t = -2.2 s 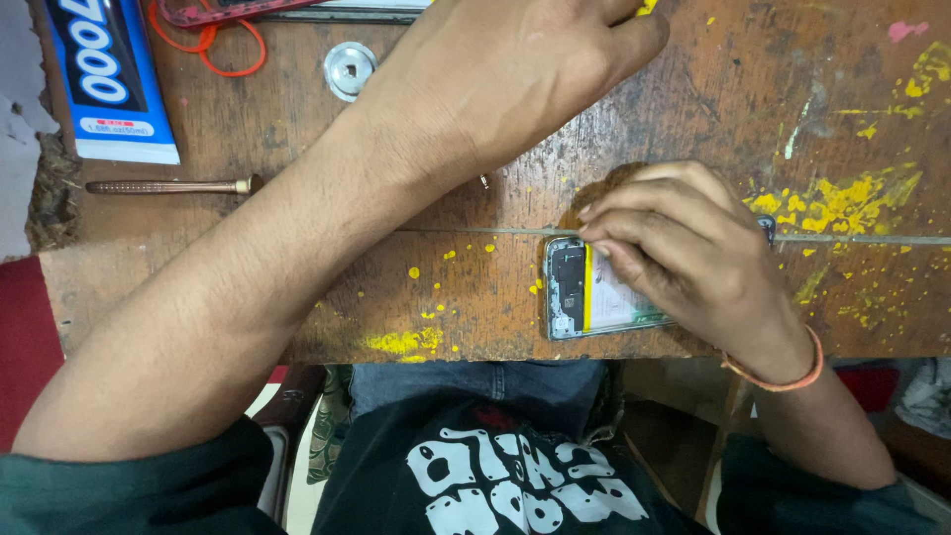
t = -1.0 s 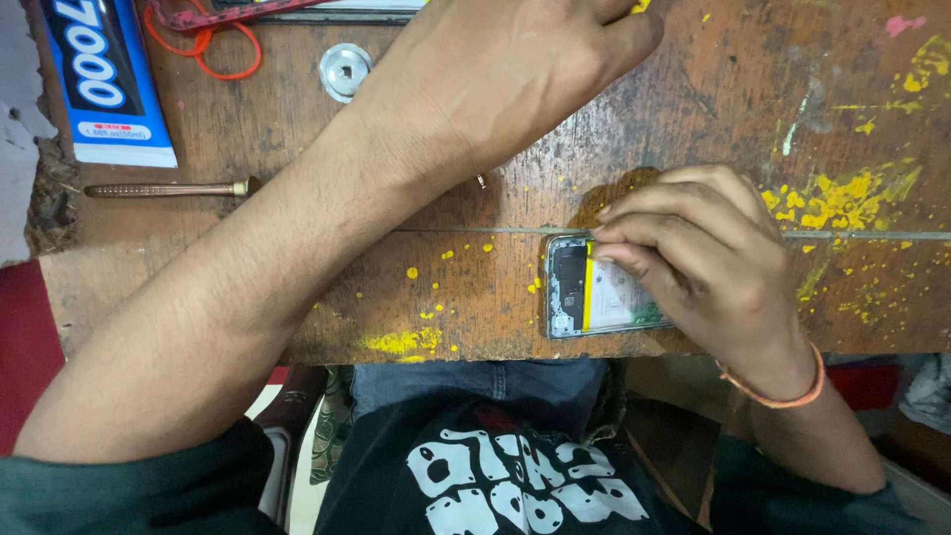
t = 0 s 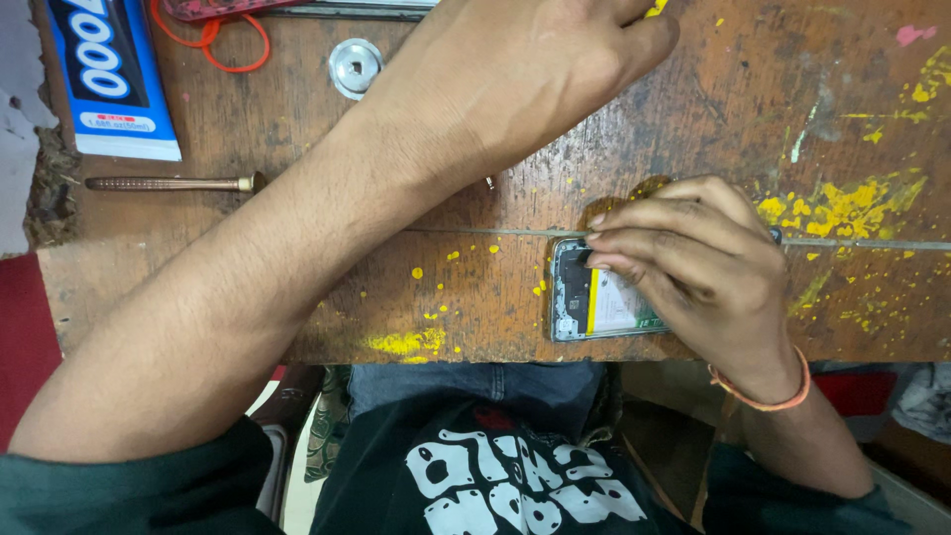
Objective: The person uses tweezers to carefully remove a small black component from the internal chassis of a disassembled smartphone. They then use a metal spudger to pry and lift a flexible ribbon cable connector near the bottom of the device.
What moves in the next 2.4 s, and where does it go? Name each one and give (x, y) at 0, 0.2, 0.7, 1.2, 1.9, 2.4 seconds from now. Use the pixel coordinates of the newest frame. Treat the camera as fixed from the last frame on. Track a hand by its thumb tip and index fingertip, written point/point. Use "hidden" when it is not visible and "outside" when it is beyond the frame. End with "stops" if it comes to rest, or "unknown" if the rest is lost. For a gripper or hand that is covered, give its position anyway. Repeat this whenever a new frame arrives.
left hand: (591, 45)/(644, 8) (592, 46)/(639, 11) (596, 45)/(641, 10) (608, 56)/(652, 12) (636, 47)/(681, 21) (633, 48)/(679, 21)
right hand: (596, 261)/(597, 239) (605, 252)/(598, 232) (587, 261)/(596, 240) (576, 259)/(602, 235) (603, 242)/(628, 218) (639, 241)/(632, 218)

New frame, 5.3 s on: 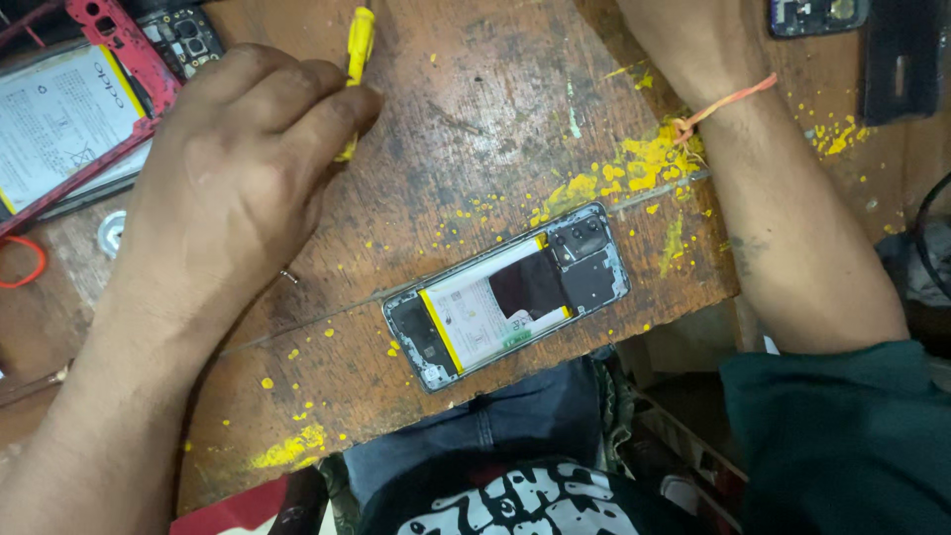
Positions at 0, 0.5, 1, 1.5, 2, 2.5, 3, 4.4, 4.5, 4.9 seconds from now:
opened smartphone with gray frame: (508, 297) (508, 297) (539, 317) (551, 316) (561, 412) (561, 372) (544, 388) (538, 376) (535, 376) (542, 371)
left hand: (341, 148)/(367, 100) (363, 126)/(362, 110) (337, 265)/(309, 224) (481, 414)/(410, 360) (462, 413)/(432, 375) (625, 343)/(654, 296) (567, 362)/(554, 316) (553, 354)/(580, 303) (574, 356)/(593, 311) (426, 320)/(402, 299)

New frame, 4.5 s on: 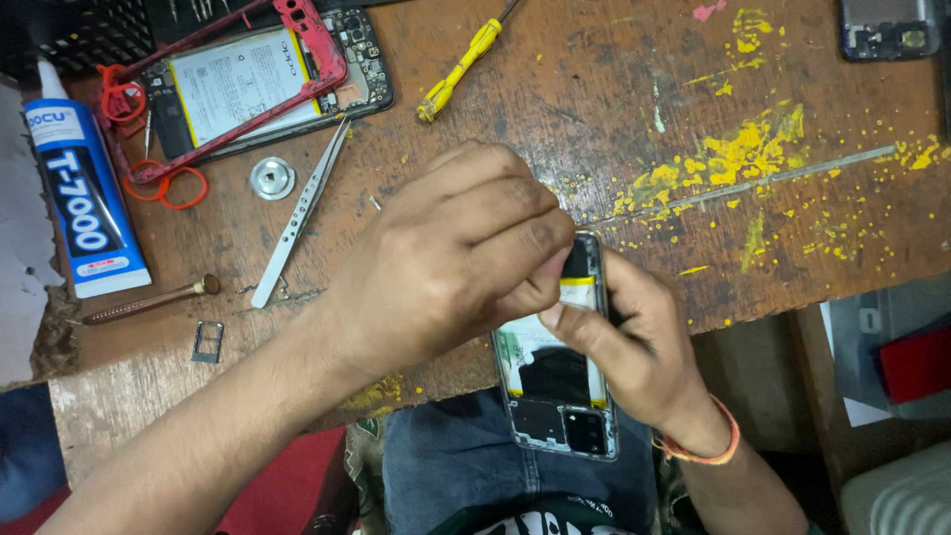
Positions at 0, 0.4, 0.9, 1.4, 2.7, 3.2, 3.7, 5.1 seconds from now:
opened smartphone with gray frame: (553, 345) (560, 344) (566, 359) (564, 320) (516, 316) (487, 296) (478, 304) (458, 305)
silver metal tweezers: (299, 217) (299, 217) (299, 217) (299, 216) (439, 317) (416, 325) (422, 323) (430, 334)
left hand: (567, 280)/(572, 224) (453, 221)/(438, 202) (237, 212)/(242, 166) (277, 303)/(256, 249) (526, 280)/(504, 265) (510, 267)/(489, 257) (502, 270)/(492, 257) (484, 273)/(475, 256)
right hand: (557, 307)/(556, 278) (580, 301)/(559, 268) (587, 303)/(571, 271) (625, 283)/(611, 260) (604, 296)/(501, 176) (568, 338)/(510, 187) (587, 334)/(509, 218) (584, 327)/(507, 219)

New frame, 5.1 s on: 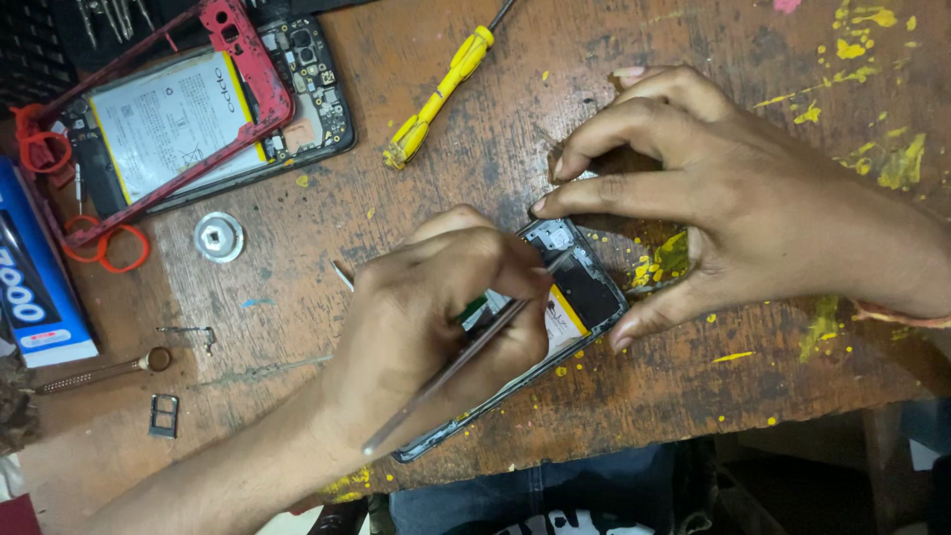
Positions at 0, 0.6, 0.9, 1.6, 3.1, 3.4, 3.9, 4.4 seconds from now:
silver metal tweezers: (462, 357) (469, 364) (462, 346) (456, 345) (469, 348) (480, 332) (485, 339) (475, 345)
left hand: (531, 307)/(521, 292) (536, 308)/(530, 311) (532, 301)/(518, 284) (527, 309)/(512, 292) (550, 311)/(525, 295) (555, 304)/(528, 291) (556, 306)/(540, 301) (558, 317)/(541, 311)
right hand: (644, 349)/(554, 220) (642, 357)/(549, 220) (646, 357)/(556, 220) (638, 364)/(565, 221) (657, 144)/(682, 97) (665, 342)/(566, 214) (654, 345)/(568, 224) (651, 346)/(569, 222)

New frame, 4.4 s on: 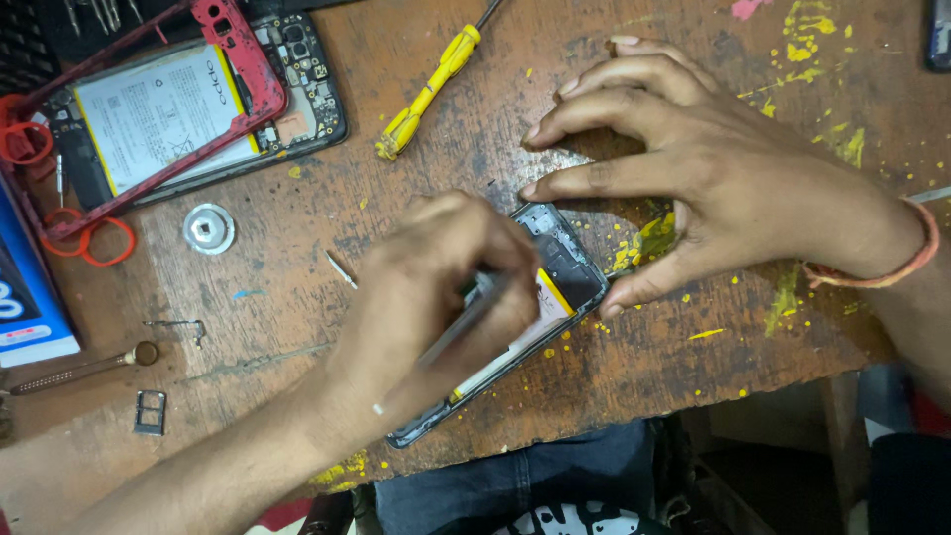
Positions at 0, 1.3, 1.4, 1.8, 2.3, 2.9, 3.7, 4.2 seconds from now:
silver metal tweezers: (458, 328) (461, 328) (459, 328) (456, 330) (459, 328) (458, 325) (415, 293) (448, 338)
left hand: (537, 299)/(521, 293) (527, 300)/(511, 290) (527, 300)/(511, 290) (528, 299)/(507, 287) (528, 299)/(511, 288) (528, 302)/(510, 288) (495, 251)/(474, 239) (525, 295)/(502, 283)
right hand: (625, 327)/(544, 210) (627, 327)/(548, 211) (628, 327)/(549, 211) (627, 328)/(550, 214) (630, 328)/(549, 211) (630, 329)/(550, 214) (593, 258)/(577, 228) (659, 131)/(671, 105)

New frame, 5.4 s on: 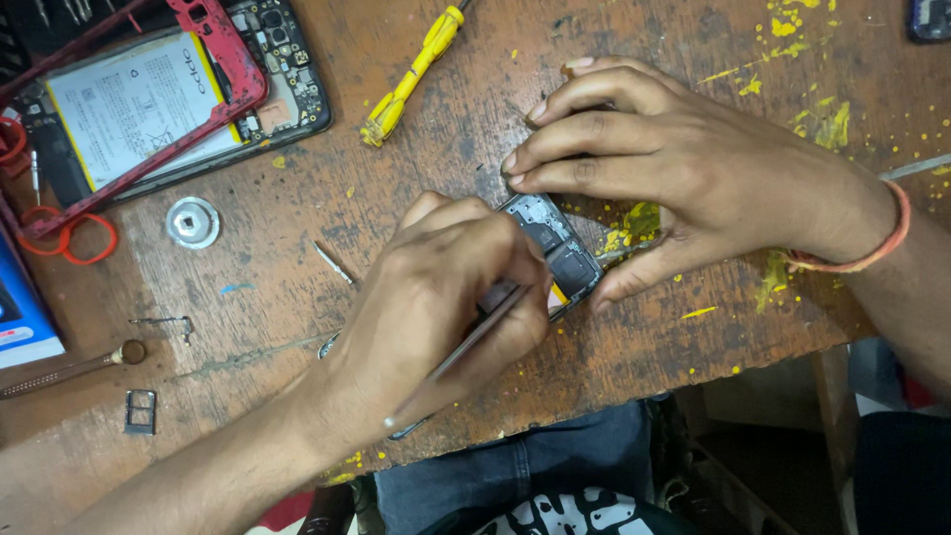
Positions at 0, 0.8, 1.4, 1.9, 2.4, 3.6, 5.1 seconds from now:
silver metal tweezers: (475, 336) (474, 344) (467, 343) (454, 328) (457, 334) (459, 335) (446, 341)
left hand: (535, 308)/(523, 298) (530, 307)/(517, 298) (530, 314)/(517, 306) (528, 304)/(513, 296) (524, 313)/(506, 301) (526, 314)/(509, 303) (514, 301)/(499, 298)
right hand: (617, 314)/(525, 192) (617, 310)/(522, 192) (630, 310)/(532, 209) (620, 306)/(536, 207) (622, 310)/(536, 206) (622, 308)/(534, 207) (648, 207)/(623, 126)

